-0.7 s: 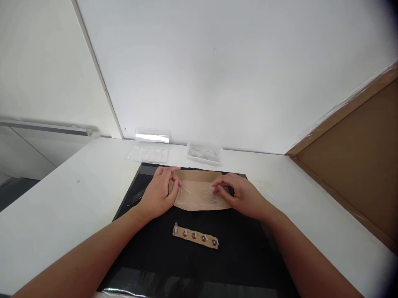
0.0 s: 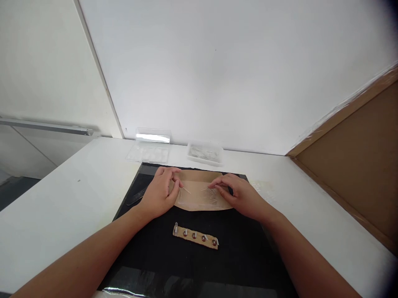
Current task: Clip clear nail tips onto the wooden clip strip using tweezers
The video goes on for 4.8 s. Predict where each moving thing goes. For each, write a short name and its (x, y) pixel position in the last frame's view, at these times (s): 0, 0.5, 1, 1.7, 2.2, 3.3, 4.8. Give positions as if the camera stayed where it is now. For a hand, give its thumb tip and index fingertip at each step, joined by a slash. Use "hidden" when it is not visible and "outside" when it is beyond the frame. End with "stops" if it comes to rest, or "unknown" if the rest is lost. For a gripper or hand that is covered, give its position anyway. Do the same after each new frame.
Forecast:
black nail file: (135, 198) (135, 198) (135, 198) (135, 198) (135, 198) (135, 198) (161, 179)
clear nail tip: hidden hidden (212, 188) (213, 190) (214, 189) (219, 178) (225, 174)
left hand: (178, 182)/(181, 178) (178, 182)/(182, 180) (178, 183)/(181, 181) (178, 182)/(180, 181) (179, 182)/(182, 176) (175, 178)/(176, 171) (161, 180)/(156, 189)
right hand: (218, 186)/(211, 187) (220, 184)/(214, 185) (221, 184)/(217, 186) (222, 190)/(218, 191) (223, 188)/(218, 189) (229, 180)/(225, 176) (234, 168)/(235, 170)

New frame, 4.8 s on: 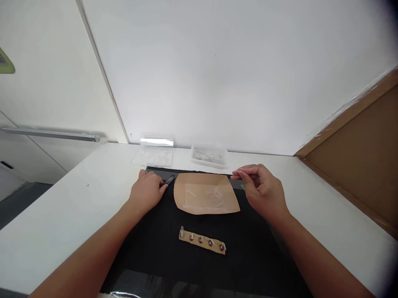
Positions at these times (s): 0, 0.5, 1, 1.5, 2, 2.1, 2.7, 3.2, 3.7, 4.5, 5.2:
black nail file: (165, 183) (163, 163) (188, 179) (199, 195) (198, 193) (198, 193) (198, 191) (196, 188) (196, 187) (200, 185) (191, 179)
clear nail tip: (229, 176) (231, 179) (225, 184) (215, 189) (210, 188) (209, 189) (207, 187) (206, 183) (205, 185) stops
left hand: (165, 184)/(160, 192) (160, 165)/(159, 172) (187, 182)/(187, 189) (204, 197)/(202, 214) (201, 196)/(203, 211) (201, 196)/(203, 211) (200, 195)/(201, 211) (198, 193)/(198, 209) (198, 193)/(198, 209) (198, 196)/(200, 208) (193, 190)/(197, 174)
right hand: (238, 170)/(239, 172) (235, 174)/(238, 179) (232, 181)/(232, 190) (218, 192)/(217, 195) (213, 193)/(213, 194) (213, 193)/(213, 194) (210, 189)/(213, 195) (210, 187)/(211, 194) (209, 187)/(212, 196) (208, 188)/(211, 196) (208, 188)/(209, 190)

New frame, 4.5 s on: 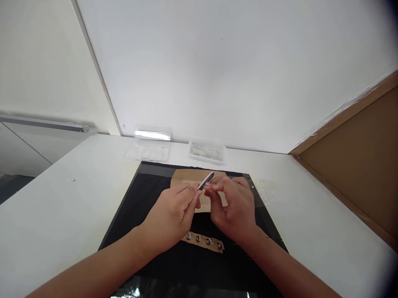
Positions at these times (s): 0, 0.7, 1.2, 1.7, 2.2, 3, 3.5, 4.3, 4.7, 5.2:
black nail file: (203, 184) (194, 176) (192, 183) (191, 185) (193, 186) (198, 181) (196, 181) (198, 181) (198, 183) (194, 177)
left hand: (199, 195)/(200, 207) (193, 188)/(196, 171) (194, 189)/(200, 175) (194, 191)/(199, 186) (196, 191)/(205, 183) (191, 189)/(196, 186) (190, 188)/(194, 187) (191, 191)/(197, 189) (190, 190)/(197, 188) (186, 183)/(190, 177)
right hand: (208, 186)/(211, 194) (208, 186)/(210, 188) (207, 190)/(207, 189) (209, 187)/(209, 178) (208, 187)/(206, 187) (204, 184)/(206, 188) (200, 185)/(202, 191) stops

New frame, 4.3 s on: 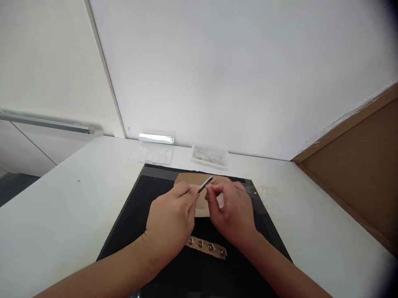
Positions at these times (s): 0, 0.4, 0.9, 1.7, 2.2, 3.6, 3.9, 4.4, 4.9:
black nail file: (203, 185) (203, 187) (200, 181) (179, 178) (166, 177) (166, 177) (166, 177) hidden hidden
clear nail tip: (206, 187) (203, 190) (204, 189) (206, 190) (205, 195) (207, 206) (197, 229) (193, 239) (192, 239)
left hand: (196, 195)/(202, 193) (195, 194)/(201, 193) (191, 187)/(195, 181) (179, 177)/(176, 183) (202, 192)/(205, 195) (198, 192)/(189, 198) (188, 186)/(184, 196) stops
right hand: (207, 188)/(210, 194) (206, 189)/(210, 196) (207, 189)/(209, 196) (209, 190)/(213, 197) (208, 198)/(213, 207) (200, 212)/(207, 203) (193, 242)/(199, 225) (187, 256)/(196, 235) (187, 252)/(195, 233)

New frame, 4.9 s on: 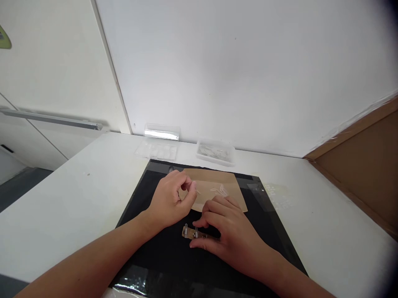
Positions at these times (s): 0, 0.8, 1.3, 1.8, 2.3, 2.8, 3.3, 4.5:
left hand: (193, 184)/(189, 194) (193, 184)/(189, 194) (193, 183)/(188, 193) (191, 183)/(187, 193) (189, 176)/(184, 182) (185, 180)/(198, 173) (177, 173)/(183, 170) (182, 178)/(182, 167)
right hand: (191, 245)/(199, 228) (191, 245)/(202, 232) (191, 246)/(200, 228) (193, 257)/(201, 227) (230, 183)/(228, 188) (235, 175)/(238, 179) (237, 181)/(230, 166) (228, 197)/(227, 199)

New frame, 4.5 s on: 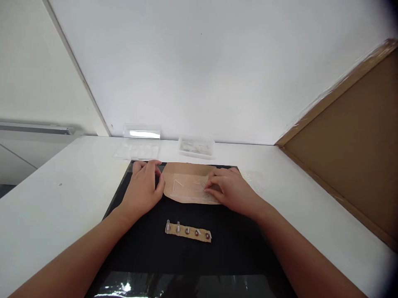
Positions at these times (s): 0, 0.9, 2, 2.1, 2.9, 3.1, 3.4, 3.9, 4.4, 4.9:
black nail file: hidden hidden (150, 180) (150, 180) (152, 174) (153, 169) (165, 163) (181, 177) (184, 185) (184, 183)
clear nail tip: hidden (208, 186) (210, 178) (210, 177) (212, 171) (215, 167) (210, 174) (197, 187) (198, 180) (198, 175)
left hand: (163, 176)/(163, 165) (164, 176)/(164, 166) (152, 181)/(143, 191) (152, 182)/(143, 192) (149, 180)/(146, 188) (143, 174)/(144, 180) (157, 167)/(157, 170) (179, 180)/(181, 185) (186, 188)/(190, 200) (187, 187)/(191, 202)
right hand: (209, 188)/(208, 190) (212, 186)/(213, 191) (214, 170)/(211, 169) (214, 171)/(214, 173) (216, 168)/(216, 172) (217, 165)/(218, 165) (211, 170)/(213, 173) (201, 185)/(204, 193) (203, 180)/(205, 184) (201, 175)/(202, 179)

